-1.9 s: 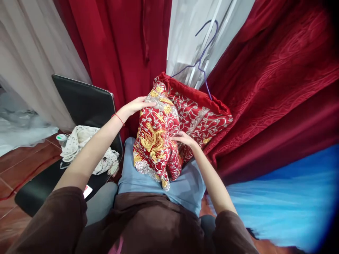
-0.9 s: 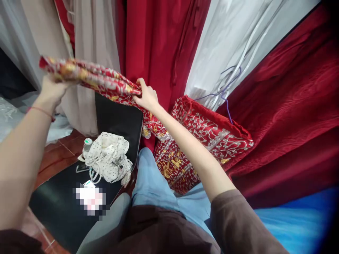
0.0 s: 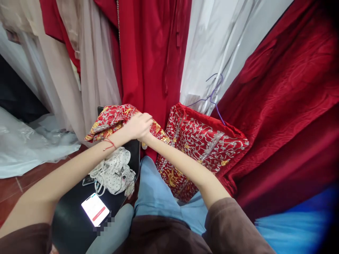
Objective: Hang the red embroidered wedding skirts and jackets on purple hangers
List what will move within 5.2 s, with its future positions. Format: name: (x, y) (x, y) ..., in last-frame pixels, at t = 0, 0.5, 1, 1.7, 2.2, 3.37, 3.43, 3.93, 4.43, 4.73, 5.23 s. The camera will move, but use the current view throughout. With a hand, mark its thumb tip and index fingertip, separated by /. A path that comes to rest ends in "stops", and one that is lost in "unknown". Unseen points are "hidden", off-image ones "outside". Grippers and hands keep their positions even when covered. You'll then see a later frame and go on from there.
red embroidered skirt: (199, 147) (199, 151) (200, 154) (197, 153) (197, 150) (199, 154) (199, 154) (202, 154) (202, 154) (205, 153) (200, 151)
left hand: (146, 126)/(150, 122) (195, 111)/(190, 104) (190, 110)/(186, 116) (192, 116)/(187, 118) (190, 117)/(187, 118) (188, 125)/(190, 119) (189, 122)/(190, 119) (189, 125)/(191, 119) (189, 126)/(191, 119) (189, 124)/(191, 118) (188, 123)/(190, 118)
right hand: (134, 134)/(126, 124) (179, 145)/(176, 142) (186, 141)/(187, 137) (201, 152)/(196, 159) (200, 155)/(195, 158) (207, 147)/(205, 147) (198, 138)/(197, 138) (190, 127)/(192, 133) (190, 127)/(190, 130) (184, 135)/(188, 141) (177, 155)/(180, 155)

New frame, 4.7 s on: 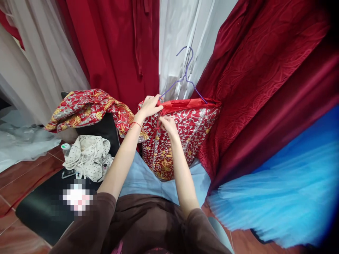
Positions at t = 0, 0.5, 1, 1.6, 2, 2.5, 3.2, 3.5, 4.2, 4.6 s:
left hand: (161, 106)/(163, 100) (160, 105)/(163, 100) (160, 105)/(163, 100) (160, 103)/(163, 100) (159, 108)/(164, 101) (153, 109)/(164, 99) (161, 109)/(163, 100) (163, 96)/(163, 101) (165, 94)/(163, 98) (169, 104)/(162, 102)
right hand: (157, 118)/(160, 123) (152, 139)/(155, 138) (147, 131)/(150, 134) (161, 105)/(164, 113) (161, 104)/(167, 111) (162, 133)/(164, 137) (164, 142)/(163, 142) (158, 108)/(159, 111) unknown

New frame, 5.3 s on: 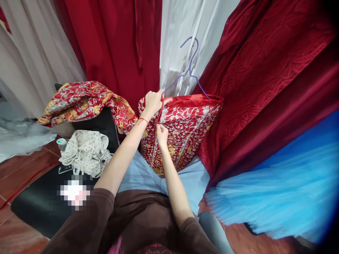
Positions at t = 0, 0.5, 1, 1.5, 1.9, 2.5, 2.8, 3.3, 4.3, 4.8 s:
red embroidered skirt: (177, 131) (179, 130) (177, 130) (172, 132) (173, 132) (173, 133) (174, 134) (175, 138) (178, 152) (182, 160)
left hand: (172, 98)/(163, 96) (169, 105)/(164, 95) (163, 103)/(163, 96) (155, 97)/(158, 91) (150, 94)/(150, 87) (140, 92)/(142, 89) (145, 102)/(146, 99) (147, 114)/(145, 106) (160, 132)/(160, 131) (177, 157)/(176, 153)
right hand: (158, 124)/(159, 132) (158, 118)/(157, 124) (156, 135)/(156, 140) (197, 99)/(202, 95) (213, 109)/(215, 108) (214, 109)/(215, 110) (214, 111)/(216, 114) (218, 127)/(218, 130) (217, 157)/(217, 157) (216, 162)/(214, 161)

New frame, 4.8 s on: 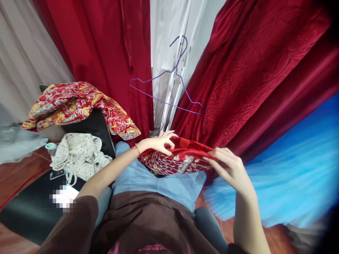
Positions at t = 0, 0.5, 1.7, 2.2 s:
red embroidered skirt: (175, 158) (172, 155) (168, 133) (166, 134)
left hand: (170, 156)/(170, 151) (167, 141)/(167, 143) (172, 90)/(177, 88) (161, 89)/(166, 84)
right hand: (207, 159)/(205, 158) (203, 156)/(203, 156) (163, 140)/(163, 137) (173, 173)/(193, 164)

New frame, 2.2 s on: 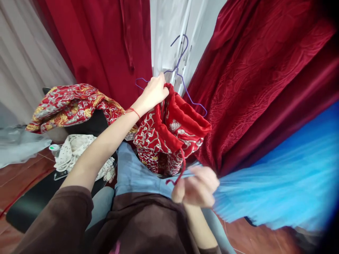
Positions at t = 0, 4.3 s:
red embroidered skirt: (167, 135) (72, 110)
right hand: (174, 176)/(195, 167) (70, 134)/(72, 111)

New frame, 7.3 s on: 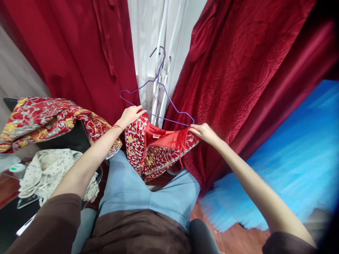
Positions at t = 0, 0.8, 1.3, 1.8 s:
red embroidered skirt: (156, 150) (158, 146) (167, 138) (162, 139)
left hand: (145, 112)/(142, 110) (148, 119)/(139, 119) (152, 117)/(142, 118) (144, 119)/(141, 118)
right hand: (189, 129)/(194, 134) (170, 100)/(183, 104) (189, 82)/(200, 88) (158, 88)/(170, 97)

